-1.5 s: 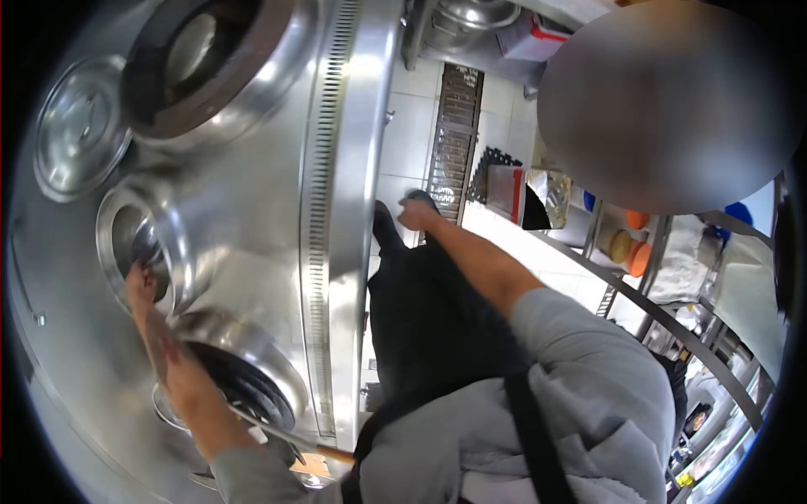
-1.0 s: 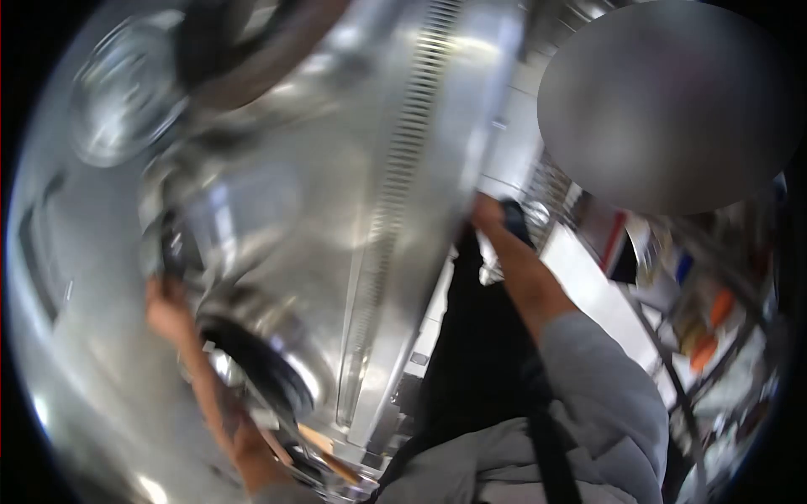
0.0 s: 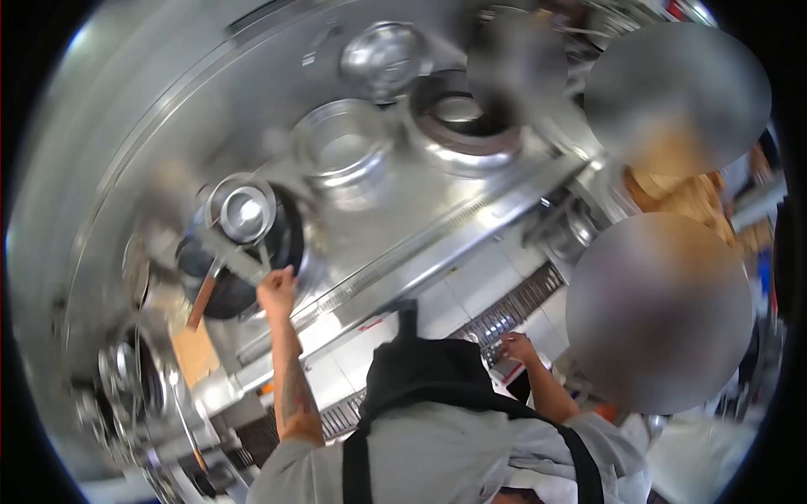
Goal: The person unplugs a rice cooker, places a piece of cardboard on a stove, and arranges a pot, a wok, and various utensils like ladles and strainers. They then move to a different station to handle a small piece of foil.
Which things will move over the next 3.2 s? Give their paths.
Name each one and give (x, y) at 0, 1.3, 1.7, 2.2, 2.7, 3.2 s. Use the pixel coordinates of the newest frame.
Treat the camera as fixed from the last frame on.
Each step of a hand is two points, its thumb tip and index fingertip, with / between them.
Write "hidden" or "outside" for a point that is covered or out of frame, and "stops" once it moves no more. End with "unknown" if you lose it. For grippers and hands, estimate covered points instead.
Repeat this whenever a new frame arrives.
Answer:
small steel bowl: (246, 212) (479, 190) (504, 459) outside outside hidden
left hand: (288, 266)/(289, 273) (425, 166)/(430, 168) (486, 439)/(489, 447) (458, 460)/(463, 459) (423, 407)/(426, 404) (378, 363)/(381, 357)
right hand: (501, 338)/(499, 336) (531, 382)/(533, 378) (497, 464)/(488, 457) outside (407, 480)/(417, 476) (474, 468)/(481, 467)

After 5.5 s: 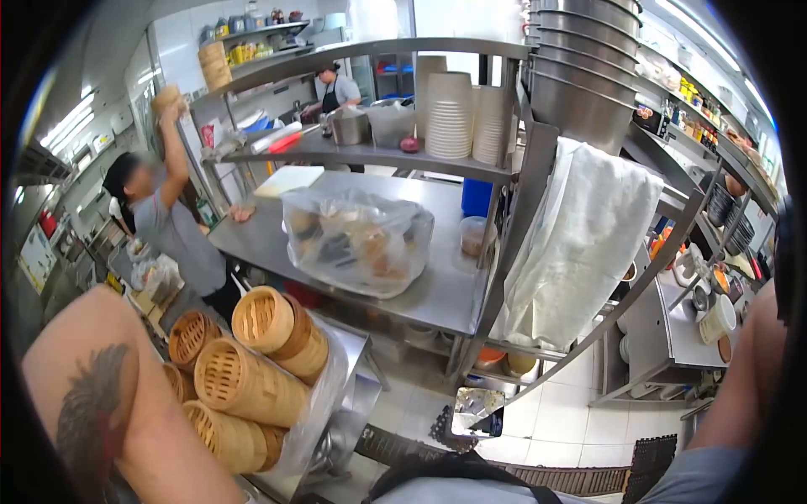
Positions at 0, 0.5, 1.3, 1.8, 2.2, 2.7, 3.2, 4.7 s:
white paper napkin: hidden hidden (387, 104) (365, 119) (371, 93) (481, 389) (461, 417) hidden

